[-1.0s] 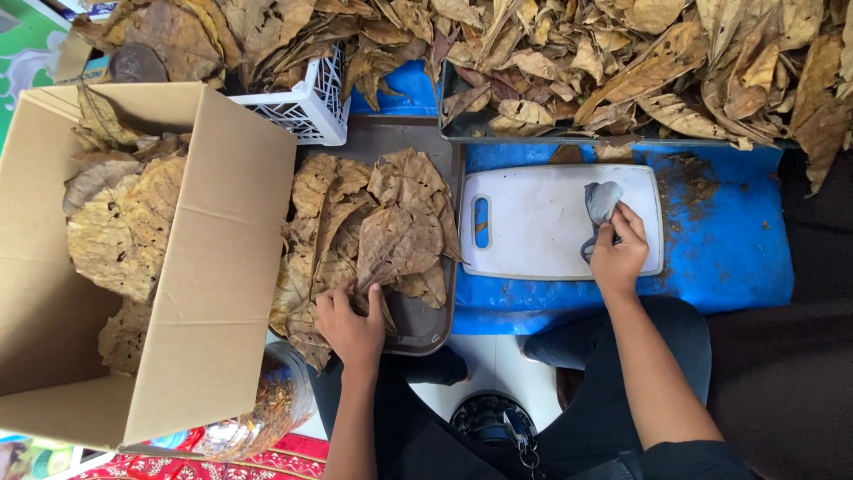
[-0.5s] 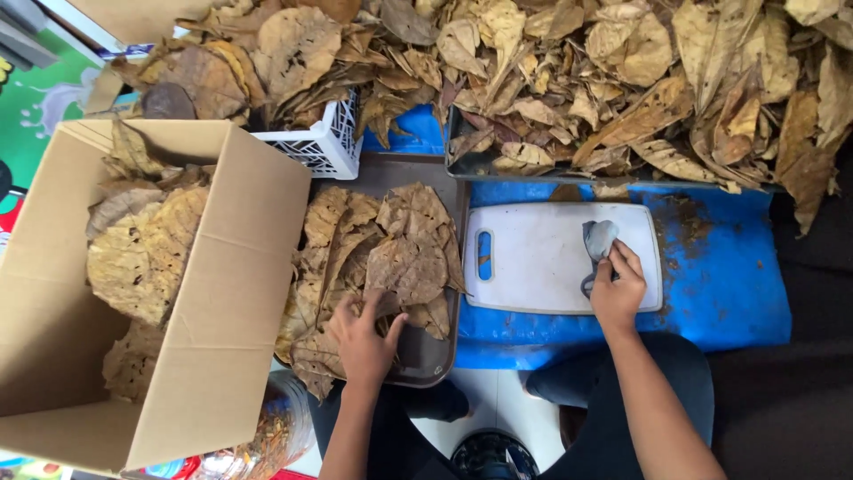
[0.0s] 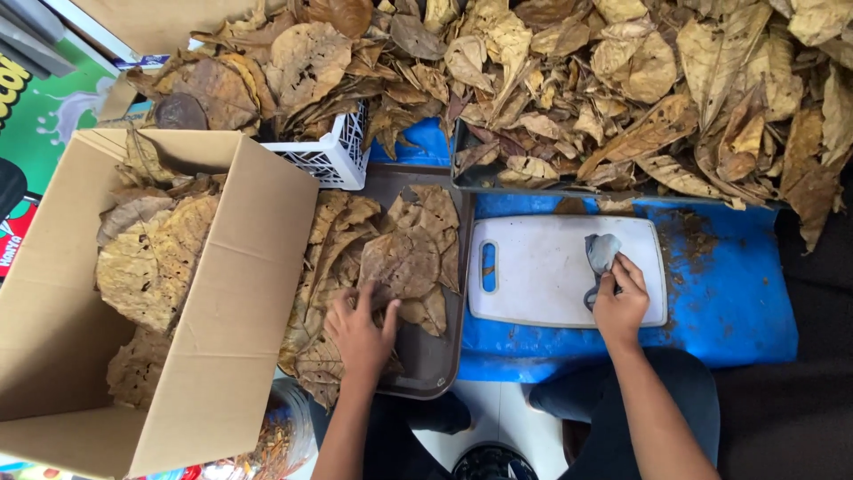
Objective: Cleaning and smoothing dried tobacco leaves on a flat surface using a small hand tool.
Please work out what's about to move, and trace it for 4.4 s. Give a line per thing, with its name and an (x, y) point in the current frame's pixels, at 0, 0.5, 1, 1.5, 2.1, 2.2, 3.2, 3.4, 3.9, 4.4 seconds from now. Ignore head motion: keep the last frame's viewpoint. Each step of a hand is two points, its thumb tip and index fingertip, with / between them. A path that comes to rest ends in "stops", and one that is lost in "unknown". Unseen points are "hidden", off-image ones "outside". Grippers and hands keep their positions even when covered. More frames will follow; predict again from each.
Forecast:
grey wiping cloth: (602, 253) (599, 252) (603, 248) (602, 245) (617, 247) (627, 249) (585, 259) (548, 274) (558, 260) (582, 244)
small oval tan tobacco leaf: (468, 61) (468, 61) (467, 52) (472, 56) (506, 95) (542, 167) (555, 265) (561, 260) (547, 270) (563, 273)
left hand: (398, 304)/(373, 282) (432, 178)/(414, 167) (484, 66)/(445, 62) (473, 74)/(455, 84) (488, 113)/(495, 125) (512, 178)/(520, 187) (540, 289)/(543, 282) (544, 289)/(544, 290) (541, 289)/(540, 290) (535, 290)/(534, 287)
right hand: (608, 274)/(613, 256) (604, 273)/(610, 256) (609, 266)/(617, 253) (606, 265)/(614, 250) (618, 268)/(629, 253) (629, 270)/(640, 256) (598, 281)/(591, 263) (562, 296)/(553, 283) (571, 275)/(564, 270) (597, 264)/(588, 250)

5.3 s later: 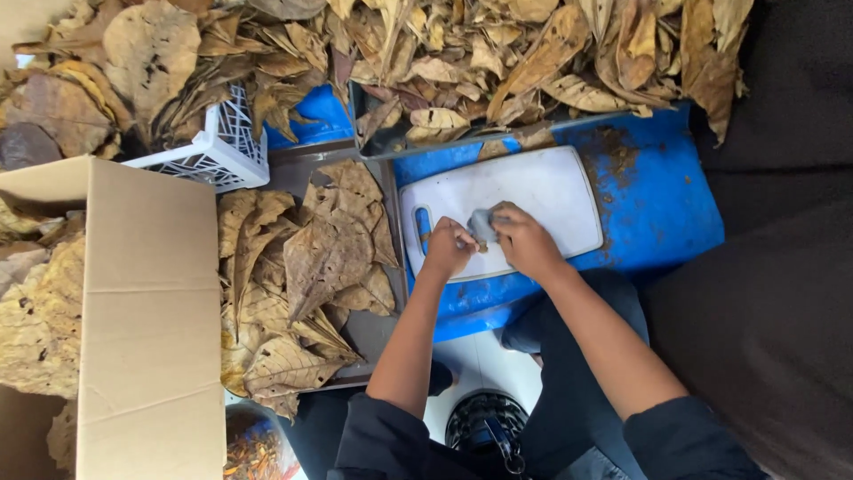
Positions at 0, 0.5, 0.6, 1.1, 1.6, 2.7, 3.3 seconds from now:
grey wiping cloth: (482, 224) (481, 227) (484, 230) (505, 199) (514, 197) (487, 217) (480, 229)
small oval tan tobacco leaf: (494, 231) (507, 217) (507, 218) (496, 222) (497, 222) (499, 226) (512, 214)
right hand: (501, 231)/(487, 227) (497, 241)/(490, 231) (499, 242)/(495, 232) (521, 216)/(519, 204) (526, 210)/(520, 204) (503, 224)/(492, 217) (496, 234)/(485, 230)

